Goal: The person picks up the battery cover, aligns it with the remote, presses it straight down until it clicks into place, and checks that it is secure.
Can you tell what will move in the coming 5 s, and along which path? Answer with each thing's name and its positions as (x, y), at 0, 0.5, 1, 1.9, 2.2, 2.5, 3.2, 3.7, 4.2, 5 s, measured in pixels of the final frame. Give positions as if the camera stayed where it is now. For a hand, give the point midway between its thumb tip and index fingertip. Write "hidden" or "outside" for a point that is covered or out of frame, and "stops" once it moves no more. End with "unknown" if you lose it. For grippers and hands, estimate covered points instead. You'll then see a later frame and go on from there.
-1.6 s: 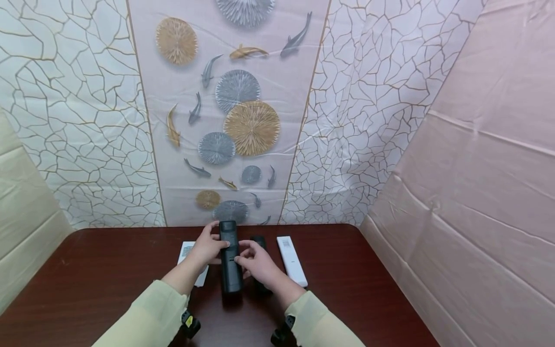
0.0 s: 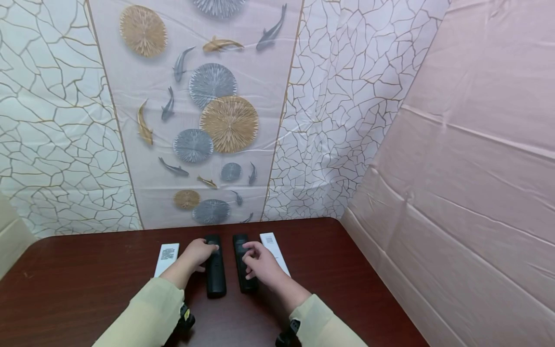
black remote control: (215, 266) (215, 268) (204, 271) stops
white battery cover: (182, 280) (182, 280) (182, 280) (182, 280) (182, 280) (181, 280) (179, 280) (180, 277) (180, 274) (198, 266)
left hand: (217, 243) (216, 244) (210, 243) (187, 252) (174, 258) (171, 257) (172, 259) (175, 255) (172, 252) (170, 239)
right hand: (249, 250) (249, 250) (239, 248) (209, 254) (194, 263) (186, 267) (190, 276) (188, 270) (187, 262) (203, 253)

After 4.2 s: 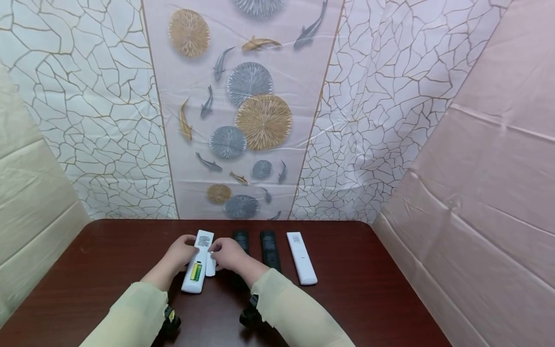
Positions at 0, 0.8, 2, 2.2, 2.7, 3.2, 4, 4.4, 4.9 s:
white remote control: (199, 261) (202, 249) (213, 248) (214, 248) (214, 249) (214, 250) (215, 248) (215, 250) (212, 257)
white battery cover: (211, 264) (227, 258) (213, 262) (213, 263) (215, 264) (214, 266) (215, 264) (214, 265) (211, 271)
left hand: (203, 243) (202, 230) (212, 229) (213, 229) (214, 230) (214, 229) (214, 227) (214, 229) (212, 238)
right hand: (217, 254) (232, 246) (218, 251) (219, 251) (222, 252) (226, 239) (228, 235) (228, 236) (242, 240)

